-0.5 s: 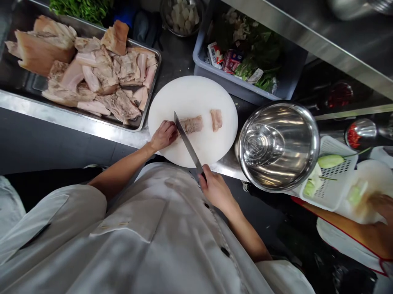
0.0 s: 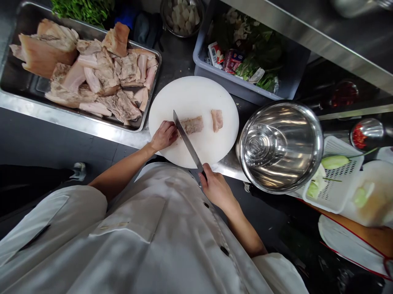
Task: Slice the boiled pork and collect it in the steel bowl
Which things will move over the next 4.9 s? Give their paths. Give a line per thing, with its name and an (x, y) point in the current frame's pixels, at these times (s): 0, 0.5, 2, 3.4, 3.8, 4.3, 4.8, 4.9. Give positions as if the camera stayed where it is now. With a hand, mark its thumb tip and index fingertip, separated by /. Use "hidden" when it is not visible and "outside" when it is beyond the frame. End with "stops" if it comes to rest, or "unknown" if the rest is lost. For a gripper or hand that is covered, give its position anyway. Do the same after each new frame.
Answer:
steel cleaver with black handle: (188, 144) (190, 145) (177, 125) (186, 140) (187, 146) (183, 139) (173, 119) (181, 133)
right hand: (201, 176)/(201, 172) (197, 167)/(196, 163) (191, 161)/(191, 156) (197, 168)/(196, 163) (194, 168)/(193, 163) (194, 167)/(194, 162) (185, 153)/(185, 149) (191, 161)/(191, 157)

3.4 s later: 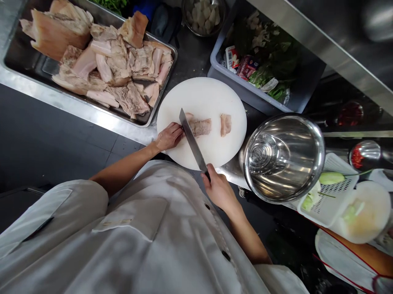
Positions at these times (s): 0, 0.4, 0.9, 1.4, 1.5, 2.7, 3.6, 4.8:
steel cleaver with black handle: (193, 141) (193, 147) (191, 140) (183, 119) (190, 134) (192, 145) (184, 111) (204, 155)
boiled pork block, thinly sliced: (199, 127) (198, 128) (198, 126) (199, 127) (199, 127) (199, 127) (201, 126) (219, 122)
left hand: (182, 135)/(184, 135) (181, 135)/(184, 136) (179, 135)/(184, 136) (179, 135)/(183, 137) (179, 135)/(183, 137) (180, 134)/(182, 137) (180, 135)/(182, 138) (222, 139)/(229, 121)
right hand: (201, 171)/(201, 166) (198, 170)/(197, 165) (199, 169)/(198, 164) (191, 154)/(191, 150) (196, 163)/(196, 158) (198, 174)/(198, 169) (186, 145)/(187, 140) (195, 167)/(194, 165)

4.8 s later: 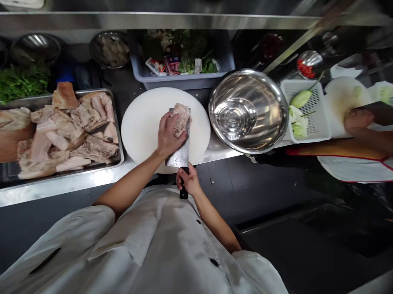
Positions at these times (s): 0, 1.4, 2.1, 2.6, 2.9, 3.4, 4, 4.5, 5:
steel cleaver with black handle: (181, 154) (193, 136) (181, 138) (183, 145) (177, 137) (164, 123) (186, 139) (179, 134) (182, 143)
boiled pork block, thinly sliced: (181, 119) (239, 107) stops
left hand: (186, 131)/(179, 115) (163, 142)/(167, 133) (165, 142)/(169, 142) (166, 141)/(169, 142) (167, 141)/(171, 143) (161, 140)/(163, 138) (167, 139)/(171, 139) stops
right hand: (178, 168)/(180, 167) (207, 156)/(205, 155) (191, 156)/(197, 157) (193, 159)/(195, 160) (189, 154)/(191, 155) (177, 141)/(177, 136) (194, 153)/(199, 155) (191, 153)/(194, 154) (194, 158)/(196, 158)

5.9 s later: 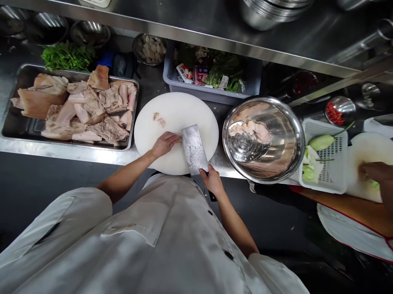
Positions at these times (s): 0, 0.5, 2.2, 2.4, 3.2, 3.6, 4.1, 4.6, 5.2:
steel cleaver with black handle: (195, 149) (190, 135) (208, 151) (201, 151) (196, 147) (193, 144) (194, 153) (189, 144) (200, 152)
small boiled pork piece: (179, 140) (177, 138) (187, 142) (184, 142) (182, 142) (183, 142) (182, 142) (181, 142) (186, 141)
left hand: (176, 140)/(180, 139) (176, 139)/(179, 141) (182, 145)/(186, 140) (181, 146)/(185, 143) (182, 144)/(185, 143) (182, 144)/(184, 143) (180, 143)/(183, 143) (181, 145)/(182, 144) (184, 144)/(188, 142)
right hand: (199, 167)/(201, 168) (196, 157)/(198, 158) (212, 170)/(214, 173) (207, 170)/(209, 173) (204, 166)/(205, 167) (201, 163)/(203, 163) (201, 168)/(203, 168) (197, 165)/(201, 164) (207, 170)/(209, 171)

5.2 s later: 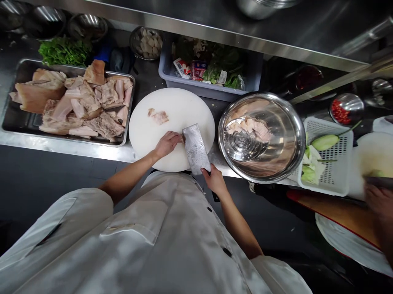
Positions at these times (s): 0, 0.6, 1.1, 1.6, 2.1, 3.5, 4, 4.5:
steel cleaver with black handle: (196, 149) (193, 141) (192, 145) (193, 150) (188, 141) (192, 140) (192, 148) (191, 127)
small boiled pork piece: (181, 138) (181, 137) (180, 138) (181, 138) (180, 136) (181, 138) (181, 138) (173, 129)
left hand: (179, 141)/(183, 139) (179, 138)/(182, 138) (179, 139)/(182, 139) (179, 138)/(182, 139) (177, 138)/(181, 139) (180, 139)/(183, 139) (180, 139)/(182, 140) (176, 131)/(177, 130)
right hand: (202, 168)/(204, 169) (199, 161)/(200, 162) (199, 165)/(201, 164) (197, 166)/(200, 167) (192, 161)/(196, 162) (198, 163)/(200, 164) (197, 167)/(199, 168) (195, 149)/(198, 149)

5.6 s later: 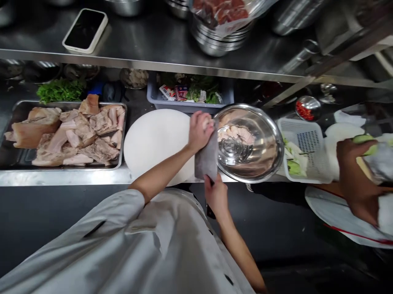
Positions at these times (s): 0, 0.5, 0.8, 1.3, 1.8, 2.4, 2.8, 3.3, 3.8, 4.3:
steel cleaver with black handle: (207, 157) (238, 157) (214, 149) (181, 138) (185, 138) (191, 139) (187, 158) (173, 157) (169, 156) (166, 155)
long boiled pork strip: (72, 138) (72, 138) (72, 138) (72, 138) (81, 143) (118, 139) (164, 153) (182, 149) stops
left hand: (209, 124)/(208, 114) (232, 122)/(231, 134) (188, 142)/(185, 145) (93, 148)/(93, 148) (83, 146)/(84, 142) (122, 145)/(128, 136) (153, 154)/(154, 150) (156, 155)/(160, 156) stops
right hand: (205, 175)/(207, 176) (238, 182)/(238, 187) unknown

